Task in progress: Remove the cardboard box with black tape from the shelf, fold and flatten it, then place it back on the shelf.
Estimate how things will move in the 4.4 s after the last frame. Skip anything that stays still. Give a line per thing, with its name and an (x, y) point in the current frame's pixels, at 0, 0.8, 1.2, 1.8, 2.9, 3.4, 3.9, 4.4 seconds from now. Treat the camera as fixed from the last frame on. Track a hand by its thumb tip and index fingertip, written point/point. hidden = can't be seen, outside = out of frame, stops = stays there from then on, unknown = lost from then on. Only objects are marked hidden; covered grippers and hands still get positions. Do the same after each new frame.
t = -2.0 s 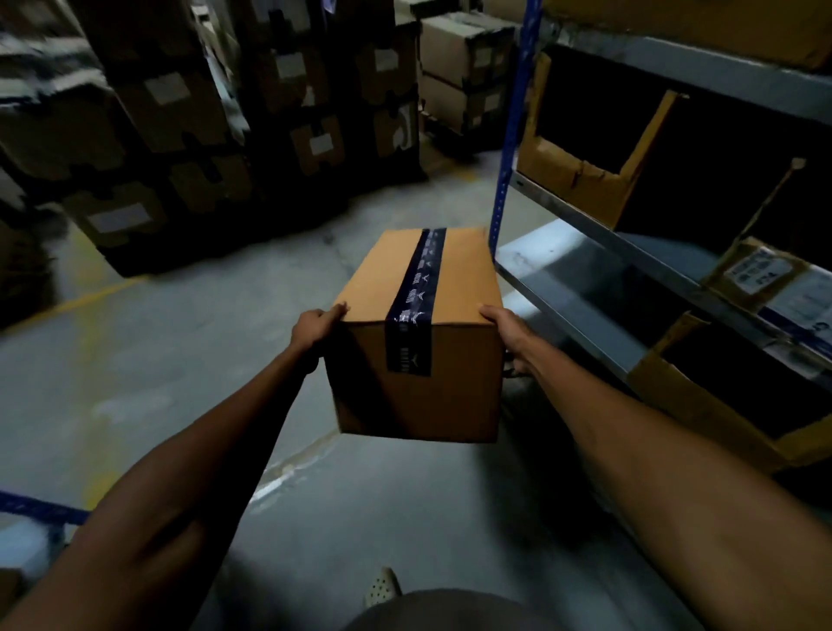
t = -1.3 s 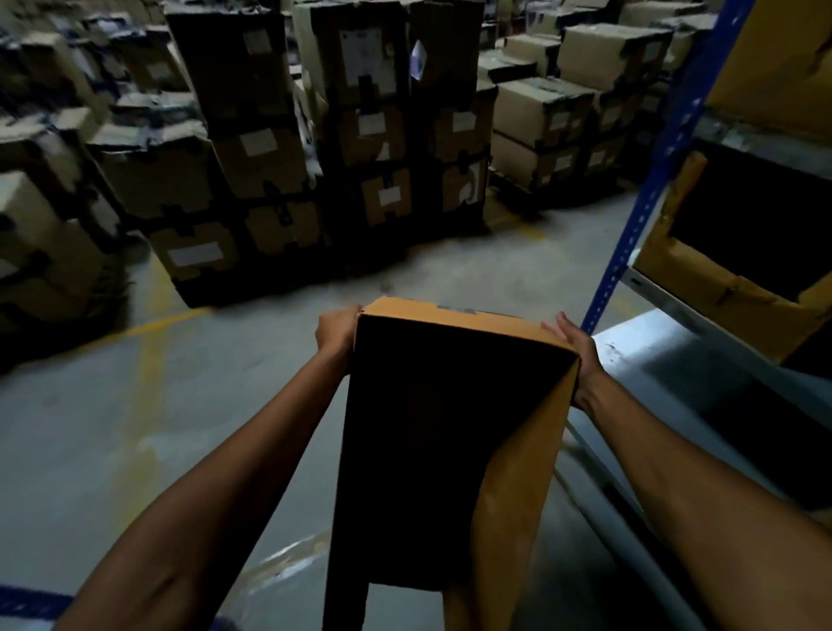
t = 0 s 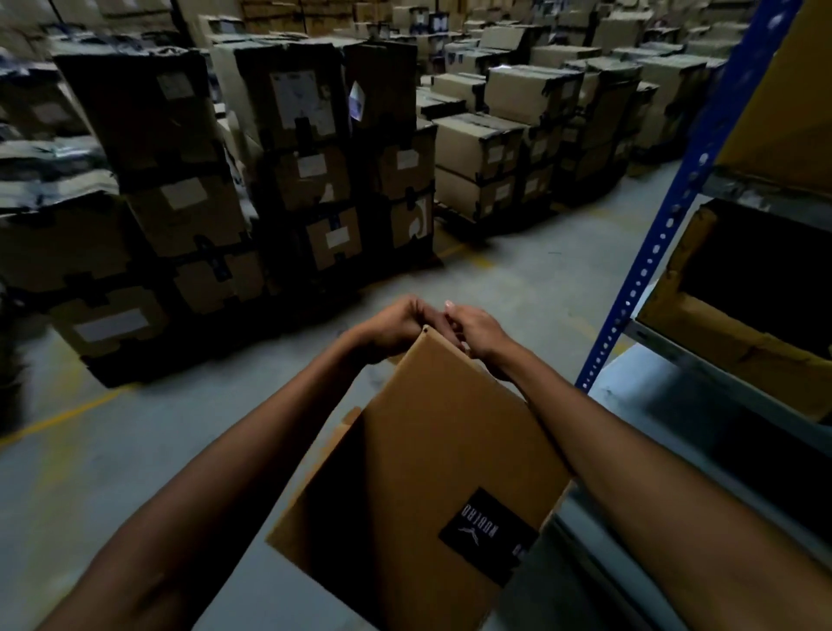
brown cardboard box with black tape: (422, 488) (419, 457) (486, 453) (466, 437) (398, 453) (450, 502) (450, 498) (439, 434)
left hand: (444, 343)/(458, 343) (457, 310)/(448, 320) (481, 303)/(444, 312) (430, 298)/(402, 313) (398, 320)/(368, 348) (450, 333)/(449, 311) (479, 392)/(451, 291) (421, 329)/(407, 285)
right hand: (448, 303)/(437, 327) (473, 303)/(473, 346) (501, 288)/(503, 323) (503, 304)/(514, 346) (470, 371)/(500, 380) (446, 346)/(449, 355) (452, 321)/(457, 345) (542, 337)/(556, 364)

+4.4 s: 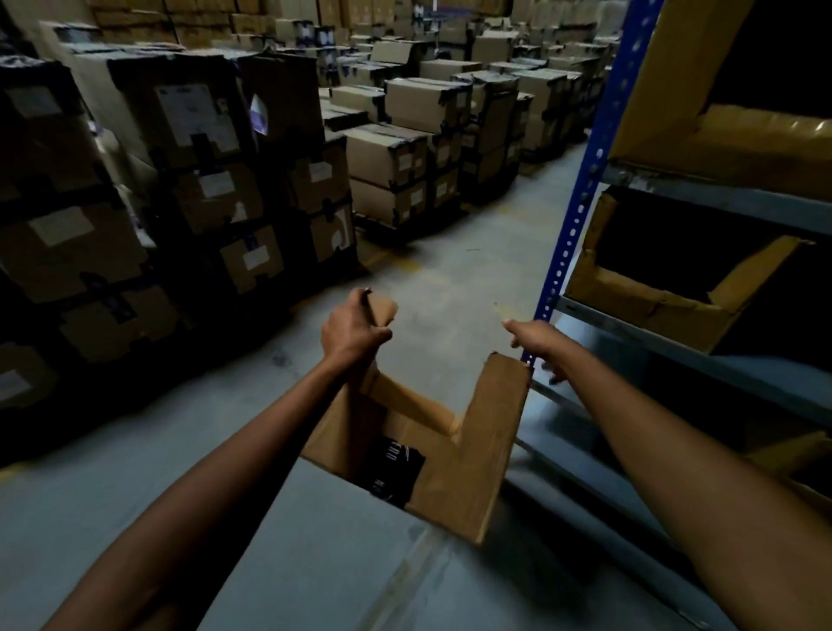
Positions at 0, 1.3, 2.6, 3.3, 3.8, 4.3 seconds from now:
brown cardboard box with black tape: (422, 429) (458, 521) (675, 608) (617, 483) (607, 428) (612, 399)
left hand: (389, 332)/(367, 291) (387, 463)/(373, 469) (549, 520)/(546, 525) (531, 440)/(531, 433) (518, 403)/(528, 407) (528, 376)/(529, 378)
right hand: (501, 321)/(514, 344) (542, 459)/(542, 465) outside (723, 565)/(720, 551) (689, 494)/(675, 495) (685, 437)/(677, 431)

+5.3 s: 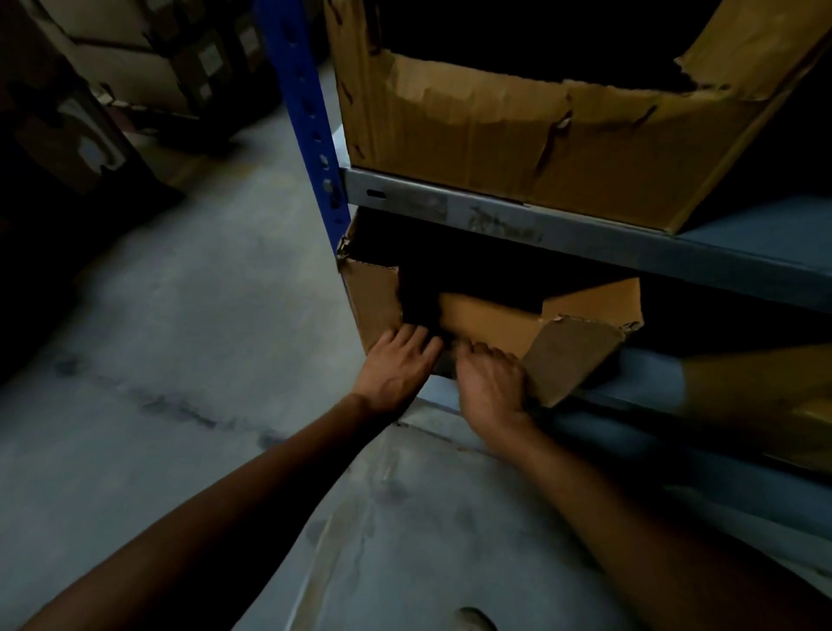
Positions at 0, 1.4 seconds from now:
left hand: (421, 362)/(428, 347) (430, 318)/(450, 306)
right hand: (470, 359)/(465, 343) (469, 325)/(463, 316)

